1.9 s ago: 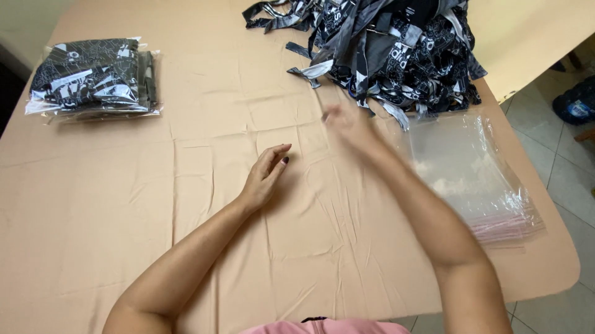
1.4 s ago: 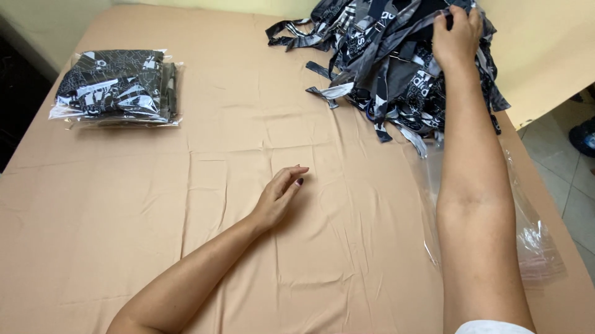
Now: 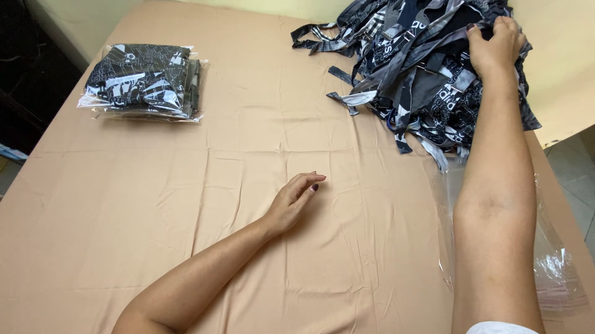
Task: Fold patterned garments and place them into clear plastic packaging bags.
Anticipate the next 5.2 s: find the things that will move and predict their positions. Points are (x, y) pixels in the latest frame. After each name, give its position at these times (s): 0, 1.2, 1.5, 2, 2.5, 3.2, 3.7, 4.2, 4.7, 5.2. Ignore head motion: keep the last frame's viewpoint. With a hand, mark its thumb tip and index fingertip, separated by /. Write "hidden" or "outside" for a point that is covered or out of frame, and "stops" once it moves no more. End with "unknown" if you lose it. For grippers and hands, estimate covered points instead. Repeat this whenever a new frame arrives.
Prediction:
grey, black and white camouflage overalls: (451, 30) (401, 147) (311, 154) (306, 161) (310, 184) (322, 245) (315, 240) (317, 242) (321, 251) (322, 246)
left hand: (312, 188)/(323, 180) (296, 173)/(298, 155) (275, 157)/(298, 152) (265, 156)/(268, 150) (272, 149)/(269, 123) (304, 211)/(305, 163) (296, 223)/(299, 207) (304, 231)/(310, 217) (301, 198)/(301, 180) (322, 188)/(323, 176)
right hand: (472, 25)/(497, 20) (400, 90)/(387, 66) (321, 190)/(300, 162) (328, 210)/(332, 170) (314, 279)/(306, 275) (339, 219)/(336, 201) (329, 217)/(336, 208) (321, 181)/(320, 178) (351, 132)/(346, 126) (358, 149)/(348, 151)

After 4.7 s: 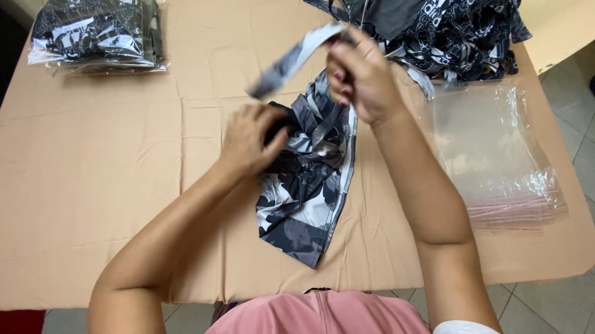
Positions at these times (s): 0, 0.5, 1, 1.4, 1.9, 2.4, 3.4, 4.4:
left hand: (286, 132)/(286, 114) (309, 124)/(309, 110) (207, 35)/(217, 25) (208, 54)/(214, 47) (281, 98)/(261, 104) (282, 74)/(288, 67) (298, 103)/(300, 104) (290, 99)/(293, 94)
right hand: (331, 48)/(326, 41) (344, 78)/(334, 82) (341, 85)/(330, 88) (345, 85)/(350, 67) (302, 111)/(313, 96) (308, 111)/(318, 87) (318, 106)/(330, 77) outside

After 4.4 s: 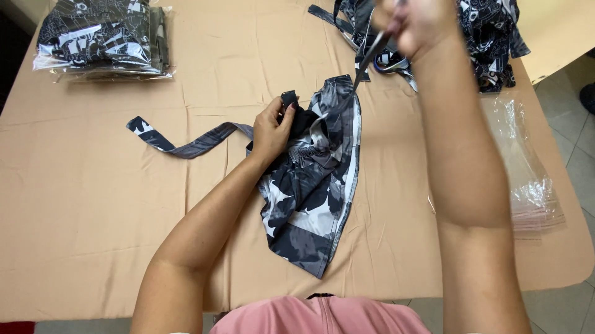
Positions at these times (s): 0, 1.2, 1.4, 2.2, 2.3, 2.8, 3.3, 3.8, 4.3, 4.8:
left hand: (291, 105)/(294, 101) (279, 100)/(284, 100) (277, 100)/(284, 100) (279, 103)/(284, 96) (280, 103)/(285, 96) (286, 107)/(288, 94) (291, 112)/(295, 100) (290, 111)/(294, 104) (296, 119)/(298, 109) (293, 119)/(299, 108)
right hand: outside/(367, 1) (290, 107)/(291, 104) (309, 96)/(298, 93) (293, 104)/(291, 109) (293, 104)/(291, 109) (291, 105)/(291, 109) (298, 98)/(297, 105) (293, 104)/(291, 97) (300, 103)/(300, 100) (307, 98)/(307, 96)

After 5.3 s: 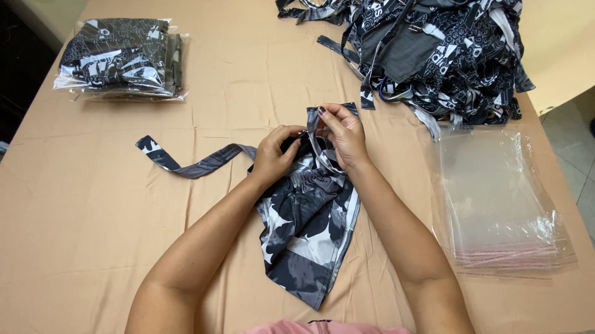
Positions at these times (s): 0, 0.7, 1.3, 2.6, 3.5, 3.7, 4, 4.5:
left hand: (300, 140)/(307, 128) (281, 125)/(280, 119) (291, 131)/(296, 124) (303, 136)/(301, 130) (301, 134)/(300, 128) (300, 133)/(300, 126) (298, 132)/(299, 125) (303, 134)/(303, 129)
right hand: (320, 112)/(319, 107) (327, 163)/(328, 161) (298, 130)/(301, 120) (311, 125)/(313, 125) stops

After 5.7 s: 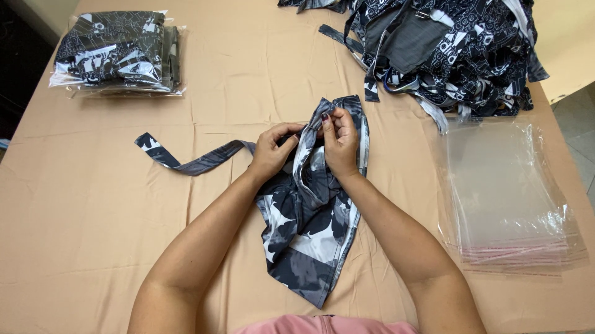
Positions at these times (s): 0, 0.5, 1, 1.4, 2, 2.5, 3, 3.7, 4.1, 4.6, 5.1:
left hand: (299, 137)/(307, 127) (296, 134)/(304, 124) (291, 129)/(298, 118) (292, 128)/(297, 120) (299, 128)/(297, 123) (298, 130)/(297, 122) (297, 129)/(296, 124) (291, 125)/(290, 121) (293, 127)/(292, 121) (296, 130)/(295, 128) (294, 130)/(293, 123)
right hand: (327, 116)/(324, 115) (322, 118)/(323, 110) (305, 128)/(308, 117) (304, 130)/(309, 119) (303, 131)/(306, 122) (302, 131)/(305, 120) (310, 124)/(305, 124) (320, 122)/(317, 108) (300, 128)/(300, 118) (302, 128)/(302, 122) (301, 127)/(300, 126)

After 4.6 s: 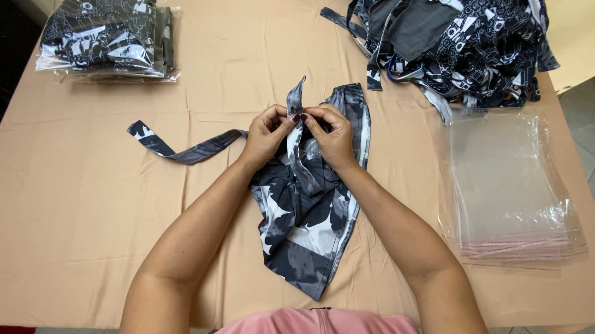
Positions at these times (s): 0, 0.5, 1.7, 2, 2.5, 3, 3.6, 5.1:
left hand: (297, 117)/(296, 115) (295, 117)/(294, 110) (294, 119)/(291, 116) (294, 120)/(293, 117) (293, 121)/(294, 117) (291, 119)/(297, 113) (293, 118)/(294, 117) (285, 117)/(286, 119)
right hand: (303, 115)/(304, 109) (303, 114)/(302, 113) (312, 110)/(303, 116) (306, 113)/(300, 121) (301, 115)/(300, 123) (300, 115)/(306, 109) (293, 123)/(298, 116) (292, 133)/(293, 126)

